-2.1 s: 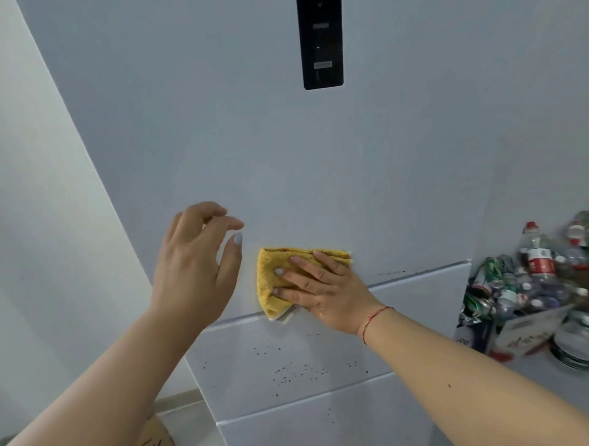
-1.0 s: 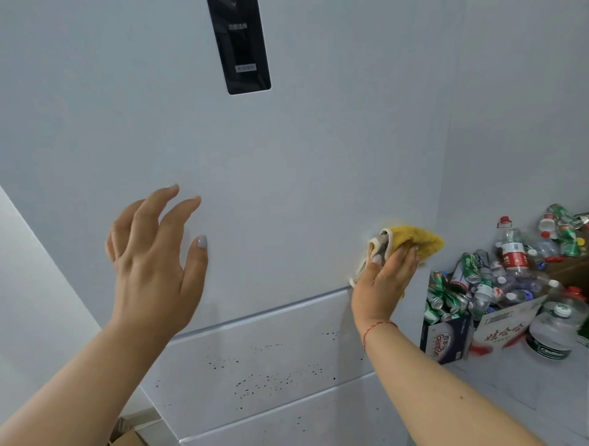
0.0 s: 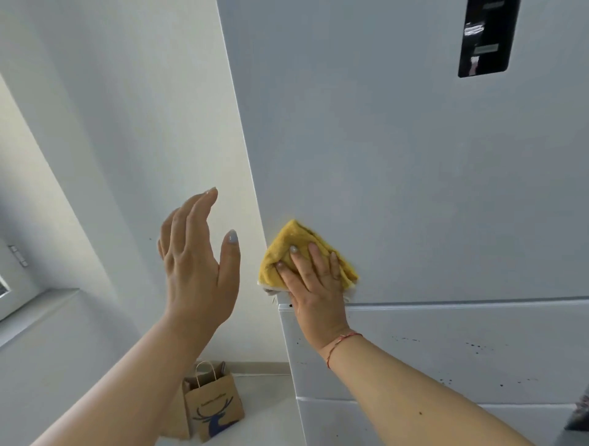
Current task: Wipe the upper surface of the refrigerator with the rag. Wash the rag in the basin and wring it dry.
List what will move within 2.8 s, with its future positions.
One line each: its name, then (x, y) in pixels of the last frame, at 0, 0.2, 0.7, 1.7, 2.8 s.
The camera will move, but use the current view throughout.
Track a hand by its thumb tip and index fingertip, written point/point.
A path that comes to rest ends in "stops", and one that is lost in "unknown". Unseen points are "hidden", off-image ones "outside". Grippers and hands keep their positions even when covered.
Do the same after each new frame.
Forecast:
yellow cleaning rag: (302, 257) (288, 269) (361, 286) (418, 275) hidden
left hand: (227, 228)/(209, 194) (235, 228)/(222, 197) (284, 245)/(289, 233) (369, 251)/(385, 254) unknown
right hand: (291, 277)/(280, 258) (286, 286)/(276, 283) (372, 301)/(357, 300) (458, 234)/(432, 243) unknown

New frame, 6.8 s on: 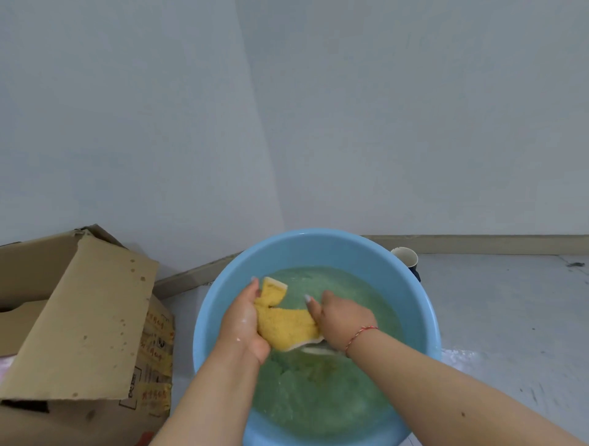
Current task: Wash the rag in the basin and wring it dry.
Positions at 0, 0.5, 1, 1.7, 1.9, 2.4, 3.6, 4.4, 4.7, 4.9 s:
yellow cleaning rag: (287, 324) (299, 347) (308, 309) (289, 318) (288, 330) (299, 303) (304, 298) (318, 296) (314, 290) (312, 286)
left hand: (260, 278)/(276, 286) (300, 368)/(312, 338) (289, 288)/(290, 275) (260, 269)/(277, 255) (288, 279)/(278, 280) (272, 257)/(275, 265) (269, 246)/(286, 260) (334, 251)/(326, 261) (328, 284)/(323, 279) (315, 289)/(314, 292)
right hand: (306, 293)/(320, 309) (321, 364)/(320, 351) (322, 307)/(306, 295) unknown

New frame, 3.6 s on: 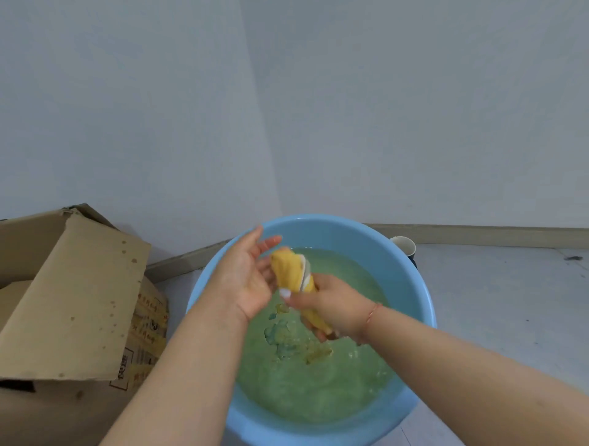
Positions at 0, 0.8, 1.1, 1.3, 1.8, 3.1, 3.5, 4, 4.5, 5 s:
yellow cleaning rag: (298, 283) (312, 281) (309, 275) (307, 271) (304, 264) (304, 268) (311, 265) (354, 162) hidden hidden
left hand: (263, 229)/(281, 244) (330, 235)/(322, 245) (324, 269)/(318, 265) (311, 275)/(310, 278) (301, 244)/(302, 257) (289, 237)/(294, 243) (288, 220)/(298, 232) (299, 97)/(293, 130) unknown
right hand: (277, 291)/(288, 301) (295, 304)/(302, 293) (314, 300)/(302, 305) (309, 306)/(311, 300) (300, 277)/(318, 265) (321, 220)/(312, 221) (322, 224)/(306, 221) (363, 84)/(388, 107) unknown

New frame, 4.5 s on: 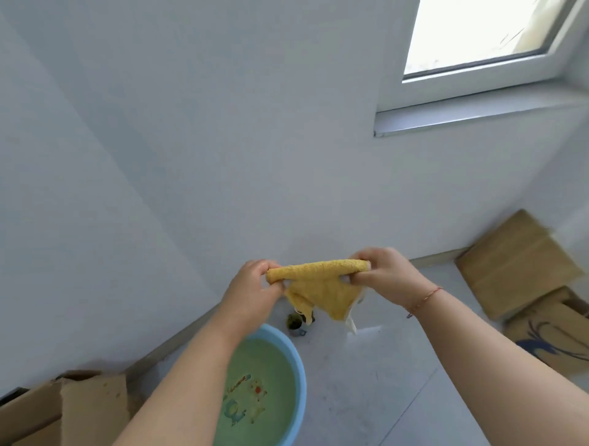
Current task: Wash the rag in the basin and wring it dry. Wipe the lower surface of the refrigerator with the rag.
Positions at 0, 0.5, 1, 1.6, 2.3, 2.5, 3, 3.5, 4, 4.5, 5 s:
yellow cleaning rag: (320, 285) (498, 267) outside hidden hidden hidden hidden hidden hidden hidden hidden
left hand: (286, 278)/(287, 277) (477, 200)/(421, 196) outside unknown
right hand: (341, 283)/(348, 279) outside/(477, 230) unknown

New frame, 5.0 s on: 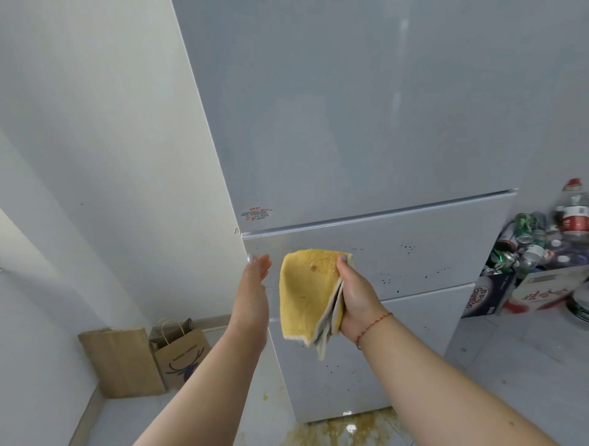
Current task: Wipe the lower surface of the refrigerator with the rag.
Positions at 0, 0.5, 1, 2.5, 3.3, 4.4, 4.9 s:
yellow cleaning rag: (311, 294) (370, 296) (487, 225) (307, 253) (319, 235) (480, 242) (464, 262)
left hand: (252, 257)/(270, 253) (311, 253)/(323, 243) (328, 256)/(345, 255) (211, 288)/(238, 283) (237, 277)/(262, 274) (338, 259)/(359, 263) (309, 270)/(332, 273)
right hand: (338, 253)/(312, 268) (421, 269)/(378, 269) (516, 217)/(500, 202) (272, 263)/(283, 236) (314, 262)/(290, 255) (481, 230)/(507, 230) (479, 247)/(493, 256)

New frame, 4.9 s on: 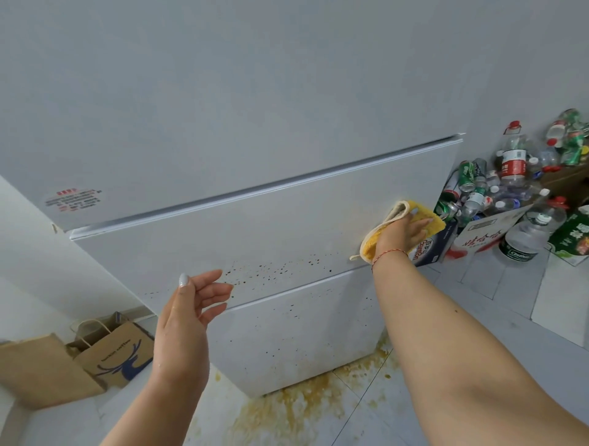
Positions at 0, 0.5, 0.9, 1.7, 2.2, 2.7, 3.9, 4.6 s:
yellow cleaning rag: (400, 228) (347, 255) (284, 270) (155, 291) (151, 310) (219, 305) (379, 223) (254, 285)
left hand: (181, 277)/(221, 274) (165, 302)/(203, 300) (115, 317)/(155, 312) outside/(42, 357) (11, 371)/(65, 358) (84, 345)/(128, 339) (260, 263)/(281, 265) (189, 314)/(236, 321)
right hand: (416, 210)/(431, 219) (368, 243)/(367, 251) (312, 252)/(310, 259) (181, 275)/(204, 291) (179, 286)/(199, 301) (240, 281)/(226, 276) (409, 199)/(389, 201) (309, 249)/(268, 251)

